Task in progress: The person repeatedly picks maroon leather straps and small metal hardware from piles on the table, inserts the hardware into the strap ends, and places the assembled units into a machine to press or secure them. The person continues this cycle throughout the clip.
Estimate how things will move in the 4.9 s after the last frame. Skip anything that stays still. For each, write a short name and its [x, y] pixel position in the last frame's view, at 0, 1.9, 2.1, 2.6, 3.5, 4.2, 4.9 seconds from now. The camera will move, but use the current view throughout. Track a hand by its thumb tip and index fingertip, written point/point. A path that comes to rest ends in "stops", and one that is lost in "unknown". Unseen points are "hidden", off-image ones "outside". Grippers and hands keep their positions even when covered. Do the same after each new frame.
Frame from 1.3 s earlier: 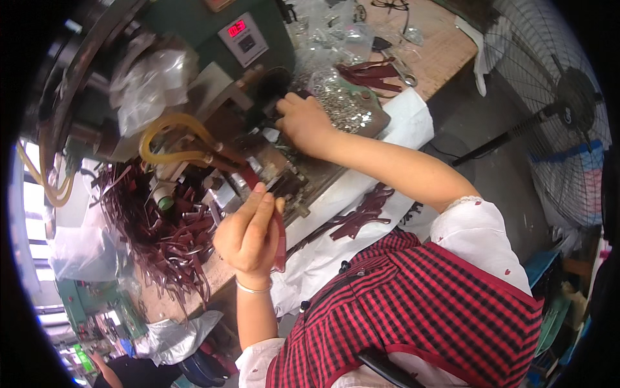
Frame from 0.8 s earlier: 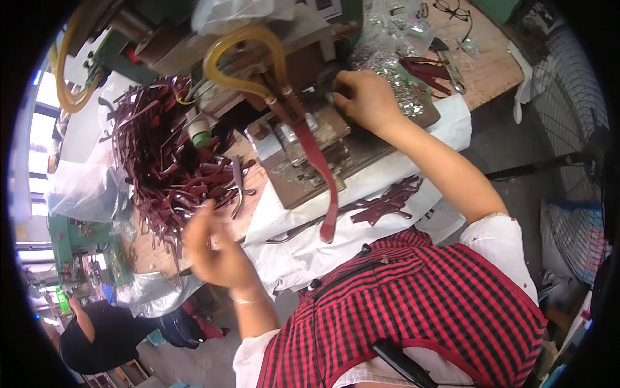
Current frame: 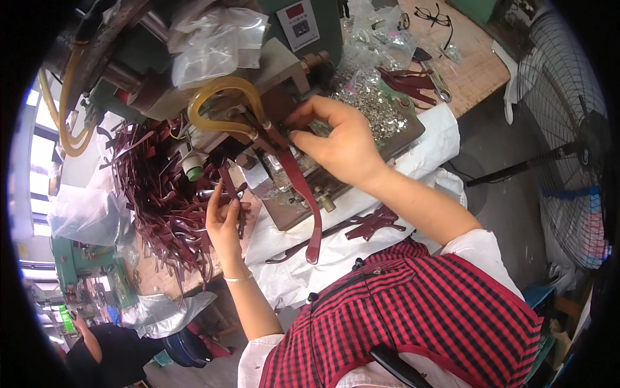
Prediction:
maroon leather strap: [229, 184] [180, 197] [170, 185] [285, 177] [316, 195] [316, 195] hidden
maroon leather strap: hidden hidden hidden hidden hidden [188, 186] [238, 196]
left hand: [236, 200]/[221, 181] [190, 181]/[182, 172] [174, 175]/[171, 166] [292, 201]/[293, 199] [223, 248]/[217, 246] [195, 192]/[177, 176] [246, 218]/[235, 206]
right hand: [297, 133]/[294, 121] [320, 124]/[314, 117] [282, 147]/[280, 117] [372, 118]/[373, 105] [404, 100]/[399, 95] [378, 123]/[374, 113] [290, 164]/[288, 117]

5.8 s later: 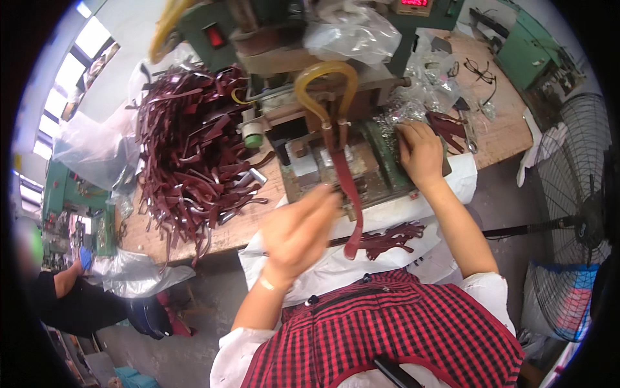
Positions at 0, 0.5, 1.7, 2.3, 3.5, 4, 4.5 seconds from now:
maroon leather strap: hidden hidden [339, 194] [354, 159] [350, 193] hidden hidden
maroon leather strap: hidden hidden hidden hidden [241, 173] [231, 154] [351, 199]
left hand: [327, 209]/[332, 200] [244, 158]/[238, 158] [351, 217]/[350, 205] [374, 192]/[366, 184] [223, 162]/[237, 161] [245, 153]/[240, 141] [355, 193]/[357, 190]
right hand: [401, 136]/[400, 128] [401, 136]/[402, 129] [362, 162]/[359, 130] [409, 126]/[413, 117] [360, 139]/[359, 125] [342, 160]/[348, 127] [408, 141]/[412, 135]

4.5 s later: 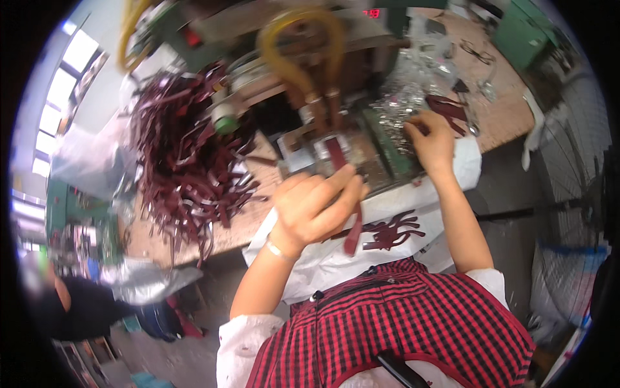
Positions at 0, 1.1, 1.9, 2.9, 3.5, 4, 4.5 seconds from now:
maroon leather strap: hidden [221, 168] [206, 151] [355, 191] [355, 191] [355, 191] hidden
maroon leather strap: hidden hidden hidden hidden hidden [236, 183] [346, 189]
left hand: [356, 186]/[358, 182] [217, 166]/[216, 159] [224, 128]/[230, 117] [247, 339]/[230, 351] [211, 192]/[210, 188] [236, 185]/[231, 179] [349, 196]/[349, 191]
right hand: [409, 127]/[413, 121] [421, 125]/[419, 117] [337, 131]/[344, 103] [448, 125]/[439, 123] [429, 132]/[429, 126] [348, 132]/[352, 109] [374, 135]/[374, 118]

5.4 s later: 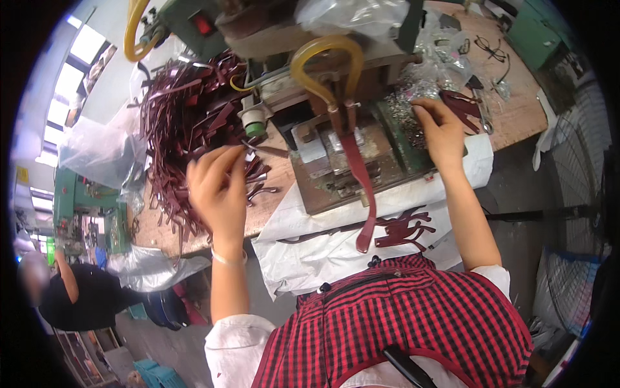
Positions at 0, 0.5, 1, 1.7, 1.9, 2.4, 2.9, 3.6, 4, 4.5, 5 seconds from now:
maroon leather strap: hidden [207, 144] [239, 182] [358, 187] [363, 185] [361, 185] [361, 185] hidden hidden hidden hidden
maroon leather strap: hidden hidden hidden hidden hidden hidden [229, 141] [332, 175] [365, 178] [360, 184] [360, 184]
left hand: [238, 157]/[239, 147] [214, 149]/[210, 139] [222, 165]/[237, 162] [356, 183]/[368, 178] [356, 185]/[368, 177] [220, 179]/[219, 171] [233, 152]/[224, 140] [334, 191]/[337, 182] [369, 183]/[374, 176] [229, 200]/[226, 190] [235, 172]/[233, 158]
right hand: [416, 109]/[414, 103] [441, 140]/[440, 131] [346, 126]/[350, 101] [415, 130]/[418, 124] [417, 120]/[421, 117] [422, 117]/[421, 109] [413, 136]/[410, 123] [357, 142]/[359, 99] [419, 130]/[423, 122] [452, 115]/[444, 109] [440, 133]/[440, 124]

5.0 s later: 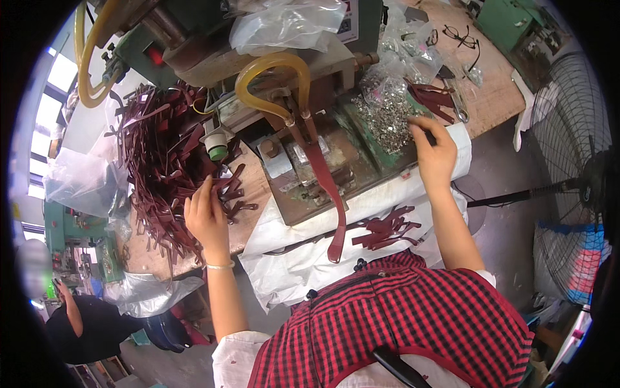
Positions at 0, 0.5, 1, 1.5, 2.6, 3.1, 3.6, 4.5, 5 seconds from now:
maroon leather strap: [217, 183] [221, 192] [325, 195] [333, 195] [328, 194] [328, 194] hidden hidden hidden
maroon leather strap: hidden hidden hidden hidden [221, 182] [254, 199] [350, 185] [329, 193] [329, 193]
left hand: [211, 192]/[208, 178] [227, 186]/[227, 184] [339, 189]/[334, 184] [340, 186]/[341, 180] [220, 177]/[217, 168] [273, 210]/[260, 198] [356, 191]/[348, 186] [193, 249]/[185, 245] [212, 187]/[226, 192]
right hand: [412, 129]/[411, 119] [318, 132]/[321, 112] [347, 129]/[342, 108] [371, 124]/[367, 111] [324, 133]/[323, 116] [313, 141]/[315, 110] [394, 124]/[395, 115] [393, 110]/[393, 102] [319, 134]/[316, 117]

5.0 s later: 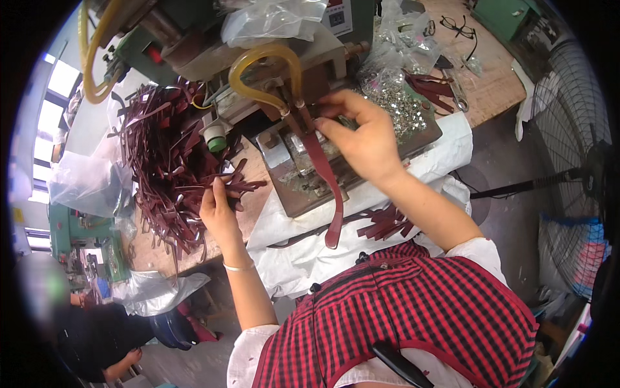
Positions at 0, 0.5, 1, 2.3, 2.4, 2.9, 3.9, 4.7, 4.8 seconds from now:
maroon leather strap: [225, 186] [267, 183] [332, 177] [330, 179] [330, 179] hidden hidden hidden hidden
maroon leather strap: hidden hidden hidden [215, 180] [204, 184] [303, 181] [333, 180] stops
left hand: [216, 178]/[230, 183] [274, 187]/[269, 183] [343, 173]/[339, 171] [203, 178]/[205, 170] [205, 179]/[209, 171] [324, 193]/[313, 182] [225, 209]/[225, 205] [230, 175]/[228, 170] [234, 178]/[232, 173]
right hand: [321, 123]/[318, 106] [323, 136]/[321, 99] [379, 111]/[380, 100] [328, 119]/[328, 101] [325, 119]/[325, 100] [332, 130]/[325, 96] [411, 99]/[408, 94] [323, 122]/[325, 94] [317, 121]/[323, 93]

